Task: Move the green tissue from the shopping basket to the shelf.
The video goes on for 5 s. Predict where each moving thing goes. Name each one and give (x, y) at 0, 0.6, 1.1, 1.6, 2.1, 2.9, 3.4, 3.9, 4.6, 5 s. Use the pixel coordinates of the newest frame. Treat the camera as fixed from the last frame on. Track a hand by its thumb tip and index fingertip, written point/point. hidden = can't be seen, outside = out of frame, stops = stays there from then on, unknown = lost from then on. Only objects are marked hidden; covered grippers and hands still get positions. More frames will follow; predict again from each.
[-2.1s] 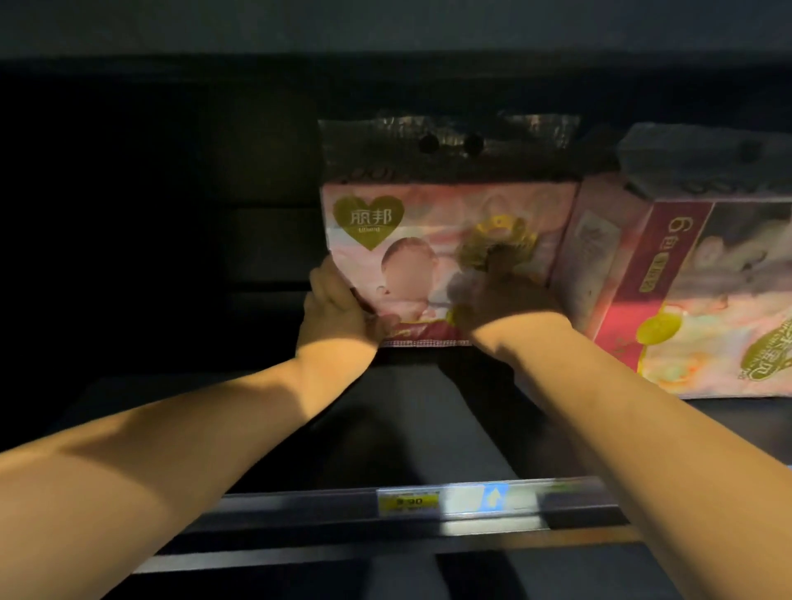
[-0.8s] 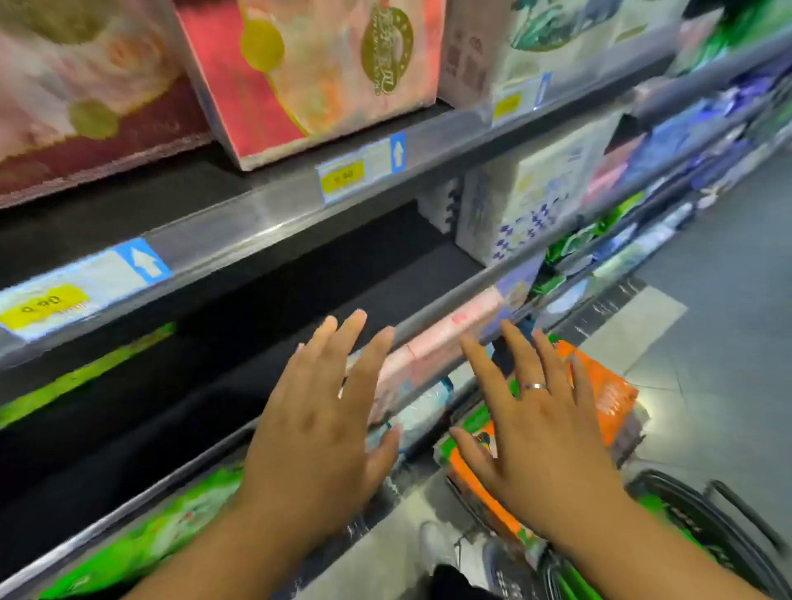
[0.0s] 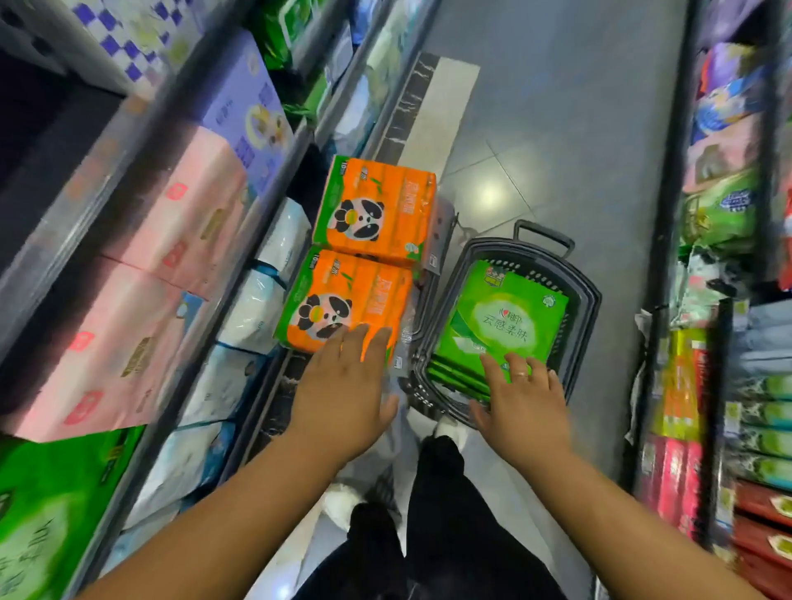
green 6+2 tissue pack: (504, 322) (504, 322) (526, 306) (531, 309) (542, 308) (505, 347) (511, 335) (616, 295) outside hidden
left hand: (402, 398)/(386, 330) (488, 347)/(475, 318) (487, 346)/(461, 313) (495, 338)/(455, 313) (497, 348)/(461, 322) (454, 375)/(417, 348) (455, 360)/(423, 341) (467, 347)/(430, 325) outside unknown
right hand: (480, 422)/(497, 370) (518, 355)/(542, 334) (508, 359)/(554, 355) (511, 351)/(542, 353) (522, 357)/(552, 356) (491, 406)/(519, 400) (509, 374)/(525, 377) (578, 343)/(586, 319) (375, 565)/(376, 420) unknown

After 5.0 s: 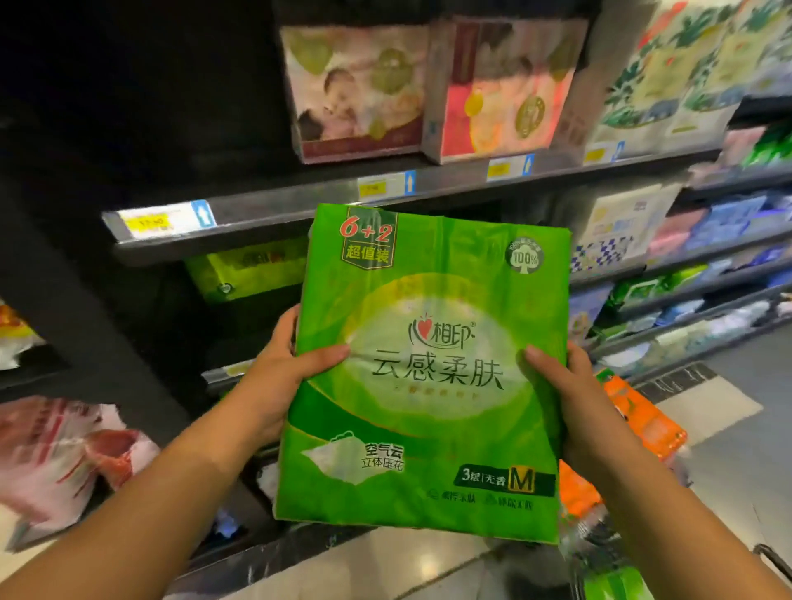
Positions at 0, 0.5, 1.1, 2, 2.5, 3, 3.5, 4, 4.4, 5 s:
green 6+2 tissue pack: (433, 369) (312, 209) (236, 113) (177, 34) outside outside (180, 5) (154, 29) (167, 54) (168, 49)
left hand: (345, 361)/(325, 304) (191, 195)/(191, 172) (113, 81)/(139, 100) outside outside outside (58, 33)/outside (66, 73)/outside (66, 35)/outside (87, 57)/outside
right hand: (528, 347)/(531, 321) (407, 160)/(408, 138) (306, 50)/(288, 48) (305, 2)/outside outside outside (255, 21)/outside (226, 58)/outside (226, 43)/(270, 20) (229, 55)/(270, 75)

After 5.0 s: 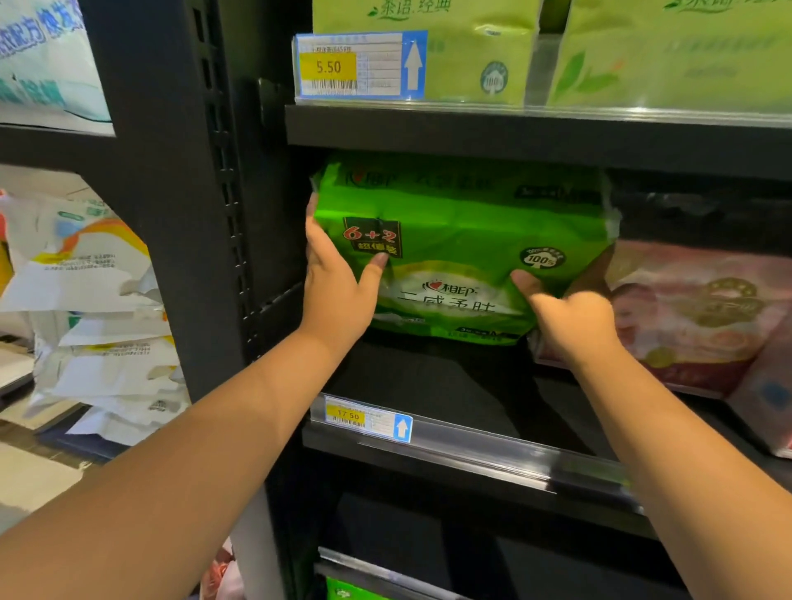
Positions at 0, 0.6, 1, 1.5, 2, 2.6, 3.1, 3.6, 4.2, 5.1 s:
green 6+2 tissue pack: (455, 254) (459, 244) (458, 239) (463, 250) (464, 252) (469, 266) (511, 273) (507, 271) (456, 291) (462, 273)
left hand: (381, 254)/(314, 202) (406, 232)/(334, 186) (409, 237)/(341, 202) (405, 225)/(332, 199) (405, 247)/(331, 207) (396, 297)/(332, 245) (447, 315)/(397, 251) (391, 305)/(346, 246) (383, 265)/(337, 212) (426, 315)/(392, 244)
right hand: (515, 268)/(548, 283) (515, 232)/(573, 218) (503, 244)/(569, 226) (524, 234)/(590, 209) (524, 261)/(579, 227) (523, 327)/(583, 299) (501, 339)/(543, 218) (603, 346)/(680, 258) (560, 299)/(550, 310) (503, 340)/(564, 365)

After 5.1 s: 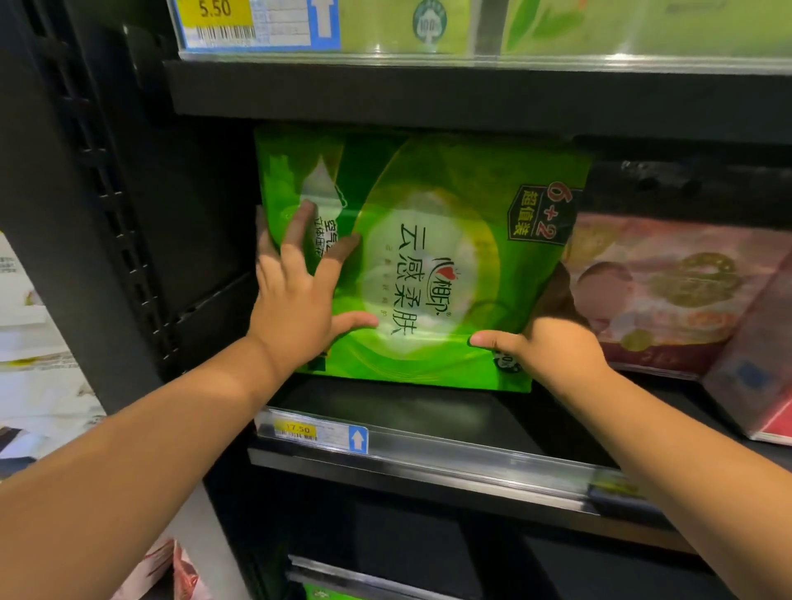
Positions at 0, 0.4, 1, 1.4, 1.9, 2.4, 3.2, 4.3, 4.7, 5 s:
green 6+2 tissue pack: (418, 262) (418, 259) (425, 241) (430, 235) (431, 230) (430, 225) (420, 227) stops
left hand: (383, 310)/(342, 231) (381, 364)/(394, 256) (389, 328)/(399, 229) (394, 316)/(404, 225) (396, 301)/(408, 226) (380, 298)/(394, 260) (441, 376)/(441, 301) unknown
right hand: (469, 334)/(536, 356) (486, 343)/(560, 334) (473, 343)/(471, 238) (475, 340)/(469, 246) (449, 293)/(430, 273) (462, 291)/(450, 267) (500, 375)/(535, 325) unknown

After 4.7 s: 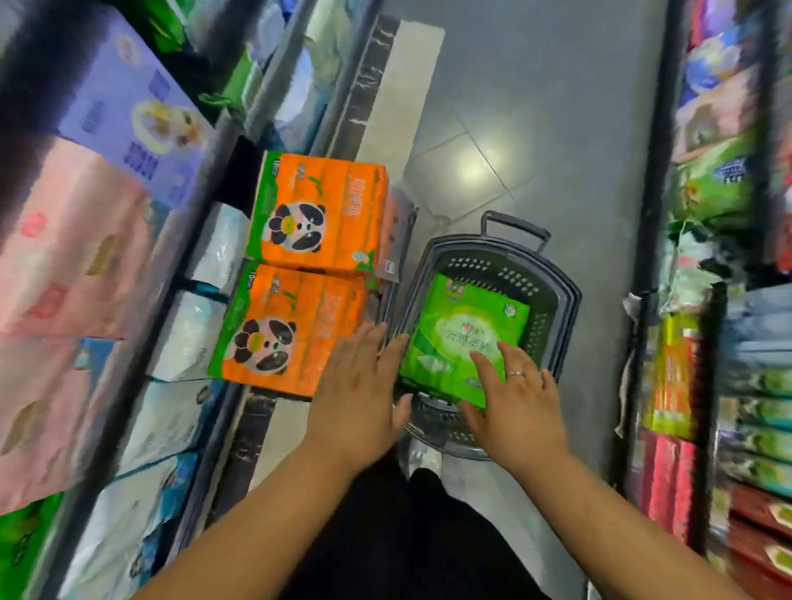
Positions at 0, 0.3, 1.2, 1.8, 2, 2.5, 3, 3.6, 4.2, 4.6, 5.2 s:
green 6+2 tissue pack: (465, 340) (465, 340) (465, 340) (464, 335) (464, 336) (486, 345) (513, 347) outside hidden hidden hidden
left hand: (411, 391)/(400, 336) (429, 366)/(420, 328) (454, 375)/(427, 363) (454, 358)/(423, 386) (456, 356)/(433, 380) (468, 378)/(439, 397) (474, 391)/(430, 403) outside unknown
right hand: (465, 424)/(482, 367) (473, 370)/(491, 332) (472, 334)/(481, 294) (475, 325)/(474, 288) (477, 326)/(478, 286) (499, 329)/(498, 279) (542, 325)/(547, 247) (425, 585)/(466, 435) unknown

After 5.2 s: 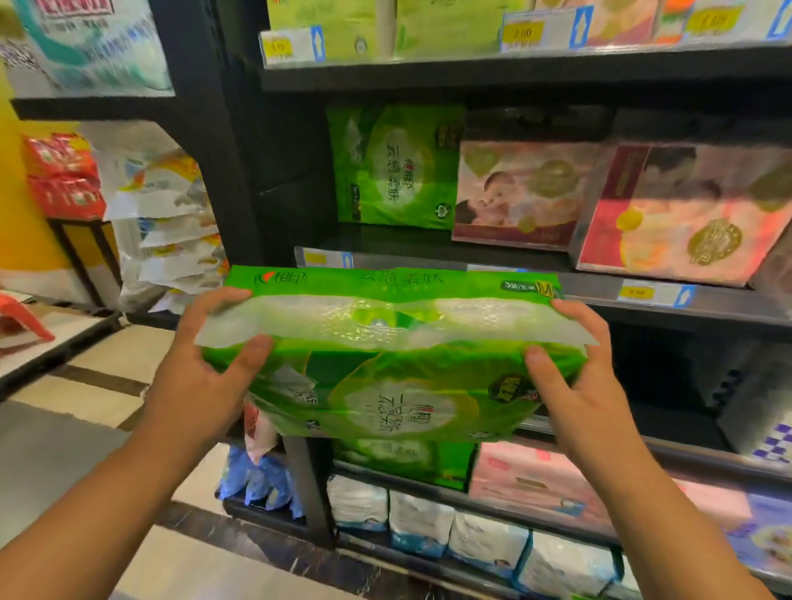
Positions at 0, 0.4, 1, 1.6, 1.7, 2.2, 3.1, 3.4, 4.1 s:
green 6+2 tissue pack: (394, 359) (291, 212) (240, 132) (363, 122) (377, 127) (400, 149) (370, 158) (373, 163) (378, 157)
left hand: (272, 322)/(243, 286) (189, 217)/(161, 175) (166, 145)/(129, 109) (297, 118)/(268, 89) (315, 119)/(291, 87) (324, 146)/(309, 123) (342, 166)/(310, 120) (353, 207)/(343, 139) (366, 209)/(368, 151)
right hand: (523, 343)/(557, 301) (412, 269)/(478, 187) (383, 158)/(431, 91) (451, 165)/(484, 125) (453, 170)/(483, 132) (455, 175)/(487, 138) (415, 183)/(465, 174) (406, 166)/(464, 175) (418, 232)/(409, 154)

